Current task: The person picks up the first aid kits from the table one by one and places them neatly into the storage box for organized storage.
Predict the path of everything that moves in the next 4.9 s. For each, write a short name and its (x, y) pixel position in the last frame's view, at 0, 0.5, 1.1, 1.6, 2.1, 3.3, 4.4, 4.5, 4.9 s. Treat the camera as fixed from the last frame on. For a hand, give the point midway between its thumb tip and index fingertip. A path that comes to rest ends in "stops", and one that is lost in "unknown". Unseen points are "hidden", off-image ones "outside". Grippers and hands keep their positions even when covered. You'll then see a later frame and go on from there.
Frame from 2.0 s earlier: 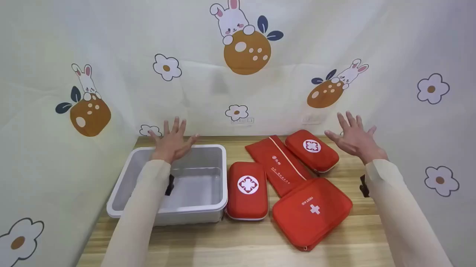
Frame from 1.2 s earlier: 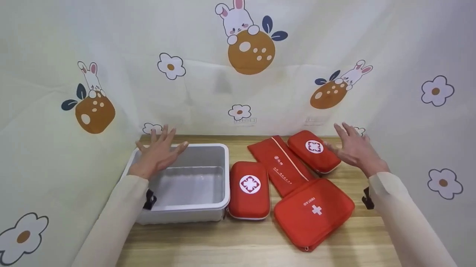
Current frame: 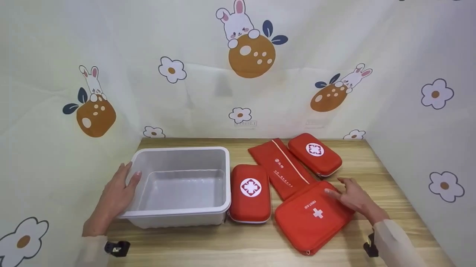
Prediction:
red soft first aid bag with white cross: (316, 215) (316, 215) (317, 217) (322, 211) (315, 195) (250, 160) (196, 169) (194, 171) (183, 177)
left hand: (133, 170) (123, 173) (123, 174) (122, 174) (123, 174) (126, 170) stops
right hand: (328, 188) (330, 200) (334, 198) (341, 188) (336, 176) (287, 149) (229, 156) (225, 157) (211, 162)

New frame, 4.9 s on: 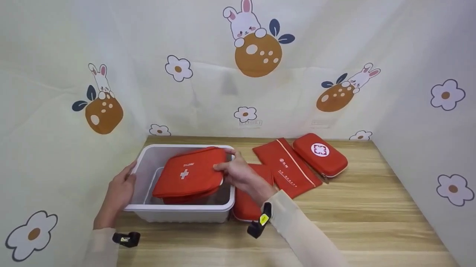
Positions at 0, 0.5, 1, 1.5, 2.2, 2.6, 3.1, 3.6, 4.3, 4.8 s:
red soft first aid bag with white cross: (188, 174) (181, 181) (183, 184) (185, 186) (188, 190) stops
red hard first aid case with round emblem: (248, 200) (248, 200) (248, 200) (248, 200) (248, 200) (248, 200) (248, 200) (248, 200) (250, 190) (249, 191)
right hand: (216, 160) (206, 166) (205, 173) (203, 177) (210, 164) (228, 155) (247, 165) (250, 172) (254, 177) (254, 172)

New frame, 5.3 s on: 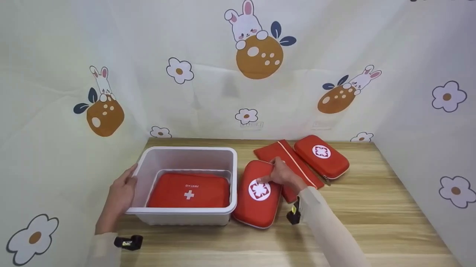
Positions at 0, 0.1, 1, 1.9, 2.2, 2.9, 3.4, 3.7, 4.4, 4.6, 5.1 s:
red hard first aid case with round emblem: (258, 194) (258, 194) (269, 186) (274, 149) (266, 148) (233, 150) (207, 159) (192, 166) (181, 181) (179, 184) (181, 185)
right hand: (261, 174) (262, 174) (283, 172) (295, 148) (288, 146) (257, 150) (233, 156) (218, 162) (201, 177) (198, 181) (197, 184)

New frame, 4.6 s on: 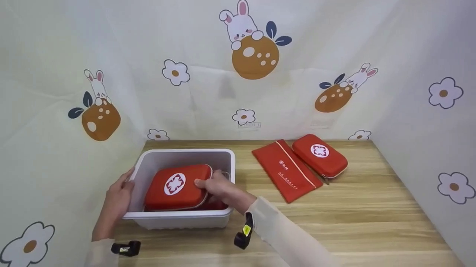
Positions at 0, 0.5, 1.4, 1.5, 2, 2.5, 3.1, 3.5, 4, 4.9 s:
flat red pouch with white zipper: (286, 171) (286, 171) (286, 171) (286, 171) (286, 171) (286, 171) (293, 169) (294, 170) (299, 171) (292, 169)
right hand: (196, 183) (195, 187) (234, 163) (245, 164) (292, 176) (306, 187) (306, 190) (304, 189) (299, 186) (302, 178)

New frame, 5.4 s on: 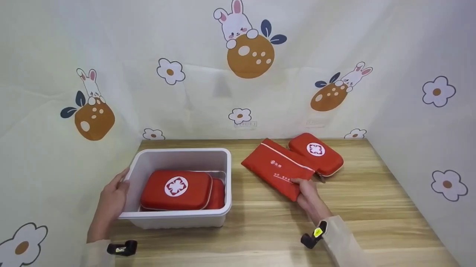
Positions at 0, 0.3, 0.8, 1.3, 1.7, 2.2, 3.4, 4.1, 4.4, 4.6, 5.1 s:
flat red pouch with white zipper: (277, 168) (277, 164) (275, 156) (268, 146) (251, 149) (226, 161) (181, 180) (179, 184) (178, 185) stops
right hand: (289, 178) (289, 174) (289, 166) (283, 158) (268, 159) (243, 168) (196, 179) (195, 177) (202, 177) (210, 175) (223, 173)

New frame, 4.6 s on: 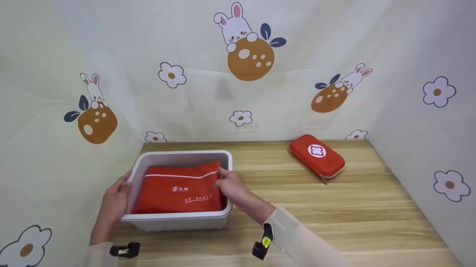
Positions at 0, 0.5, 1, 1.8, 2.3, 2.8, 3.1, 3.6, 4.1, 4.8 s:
right hand: (211, 178) (224, 175) (253, 176) (304, 176) (329, 176) (330, 175) (326, 174) (324, 174) (330, 175) (329, 171)

